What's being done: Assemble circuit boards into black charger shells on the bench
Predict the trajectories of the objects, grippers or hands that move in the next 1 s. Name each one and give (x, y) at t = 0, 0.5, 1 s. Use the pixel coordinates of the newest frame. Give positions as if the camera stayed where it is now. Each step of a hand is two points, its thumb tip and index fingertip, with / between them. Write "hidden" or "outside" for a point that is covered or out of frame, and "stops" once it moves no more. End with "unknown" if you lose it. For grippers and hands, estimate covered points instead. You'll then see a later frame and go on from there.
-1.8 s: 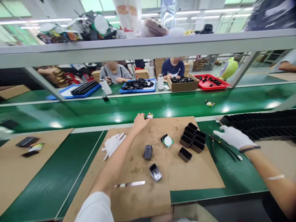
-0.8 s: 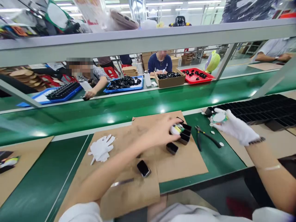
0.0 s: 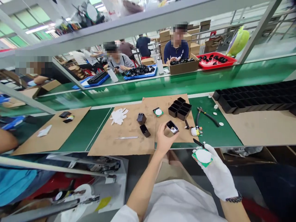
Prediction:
green circuit board with white pad and black cap: (203, 157) (144, 153) (138, 163)
black charger shell: (171, 129) (158, 152) (161, 160)
left hand: (178, 131)/(170, 121) (166, 167)/(160, 135) (174, 175)/(166, 140)
right hand: (212, 152)/(205, 144) (173, 165)/(178, 149) (174, 181)/(180, 161)

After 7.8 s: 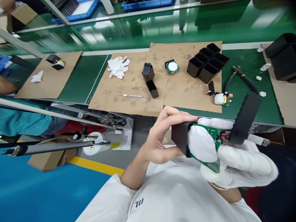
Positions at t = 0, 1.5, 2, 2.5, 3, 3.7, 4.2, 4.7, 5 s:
green circuit board with white pad and black cap: hidden (189, 133) (191, 118) (193, 135) (198, 133) hidden hidden hidden hidden
black charger shell: (181, 138) (179, 129) (180, 118) (181, 132) (197, 131) (195, 101) (196, 101) (196, 102) (199, 101)
left hand: (194, 157)/(197, 118) (186, 149)/(189, 117) (189, 135)/(189, 106) (192, 148)/(192, 115) (194, 152)/(201, 116) (200, 103)/(194, 94) (200, 105)/(196, 95) (200, 105)/(196, 96) (198, 109)/(196, 95)

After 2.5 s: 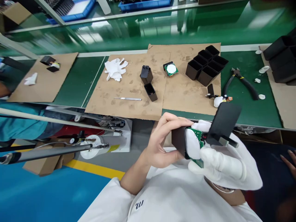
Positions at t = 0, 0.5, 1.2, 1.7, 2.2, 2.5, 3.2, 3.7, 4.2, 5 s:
green circuit board with white pad and black cap: (194, 145) (198, 140) hidden hidden hidden hidden hidden hidden hidden hidden
black charger shell: (181, 141) (197, 138) (200, 103) (198, 99) (196, 99) (199, 98) (204, 93) (202, 98) (200, 100) (209, 98)
left hand: (193, 158)/(193, 124) (195, 161)/(201, 122) (200, 107)/(194, 97) (200, 108)/(195, 98) (200, 108)/(195, 99) (197, 112)/(195, 99) (182, 112)/(184, 106) (203, 103)/(203, 100) (202, 102)/(200, 101) (188, 94)/(185, 89)
right hand: (198, 147)/(190, 125) (224, 125)/(222, 102) (198, 102)/(197, 97) (202, 102)/(199, 100) (200, 101)/(198, 101) (198, 105)/(197, 99) (203, 105)/(205, 97) (195, 109)/(203, 92) (194, 110)/(199, 92) (203, 107)/(203, 96)

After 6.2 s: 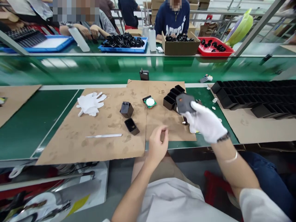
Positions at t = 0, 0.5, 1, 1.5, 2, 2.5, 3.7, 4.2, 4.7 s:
black charger shell: (185, 104) (174, 67) (166, 71) stops
green circuit board with white pad and black cap: (207, 78) (207, 78) (190, 79) (184, 122) (165, 133) (163, 125) (178, 165) (173, 158) (172, 156)
black charger shell: (169, 102) (169, 102) (169, 102) (168, 101) (154, 130) (157, 140) (158, 152) (158, 150) (158, 147)
left hand: (165, 130)/(168, 128) (167, 133)/(172, 131) (168, 133)/(173, 133) (165, 106)/(169, 105) (150, 134)/(155, 130) (157, 145)/(156, 131) (155, 158)/(159, 157) (159, 155)/(160, 154) (159, 153)/(158, 151)
right hand: (187, 100)/(181, 102) (177, 73)/(180, 71) (185, 74)/(187, 74) (180, 122)/(172, 117) (168, 120)/(162, 115) (164, 124)/(163, 123) (169, 177)/(191, 177) (168, 171)/(179, 169) (161, 172)/(171, 162)

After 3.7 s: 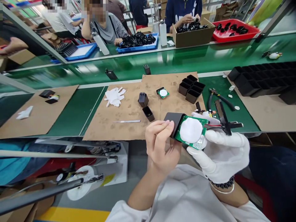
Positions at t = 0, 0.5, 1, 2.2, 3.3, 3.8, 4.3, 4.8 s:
green circuit board with white pad and black cap: (191, 131) (187, 128) (186, 128) (184, 130) (185, 129) (180, 116) (180, 124) (183, 136)
black charger shell: (174, 124) (174, 124) (174, 122) (175, 122) (175, 121) (175, 121) (176, 125) (182, 136)
left hand: (171, 131)/(176, 125) (175, 129)/(176, 124) (175, 129)/(175, 123) (179, 131)/(174, 123) (180, 129)/(175, 123) (182, 123)/(176, 119) (183, 132)/(173, 126) (192, 147)/(177, 120)
right hand: (184, 144)/(203, 134) (183, 141)/(192, 134) (176, 143)/(185, 132) (182, 142)/(181, 138) (182, 140)/(181, 133) (176, 120)/(178, 118) (182, 115)/(183, 104) (184, 126)/(173, 126)

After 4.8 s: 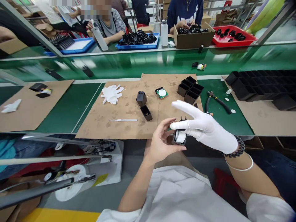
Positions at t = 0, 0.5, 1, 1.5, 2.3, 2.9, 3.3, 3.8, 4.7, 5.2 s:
black charger shell: (179, 137) (180, 126) (180, 120) (180, 119) (188, 114) (183, 119) (185, 119) (184, 120) (182, 120) (189, 113)
left hand: (189, 148)/(175, 120) (179, 130)/(181, 118) (186, 122)/(178, 114) (181, 123)/(177, 113) (171, 123)/(170, 115) (182, 129)/(180, 110) (187, 118)/(182, 109) (184, 121)/(179, 110) (185, 121)/(183, 113) (180, 122)/(174, 112)
right hand: (183, 127)/(172, 126) (178, 127)/(182, 119) (181, 122)/(179, 115) (177, 122)/(176, 115) (185, 121)/(186, 114) (181, 123)/(186, 111) (182, 125)/(185, 112) (184, 125)/(179, 116) (180, 122)/(178, 112) (186, 117)/(184, 108)

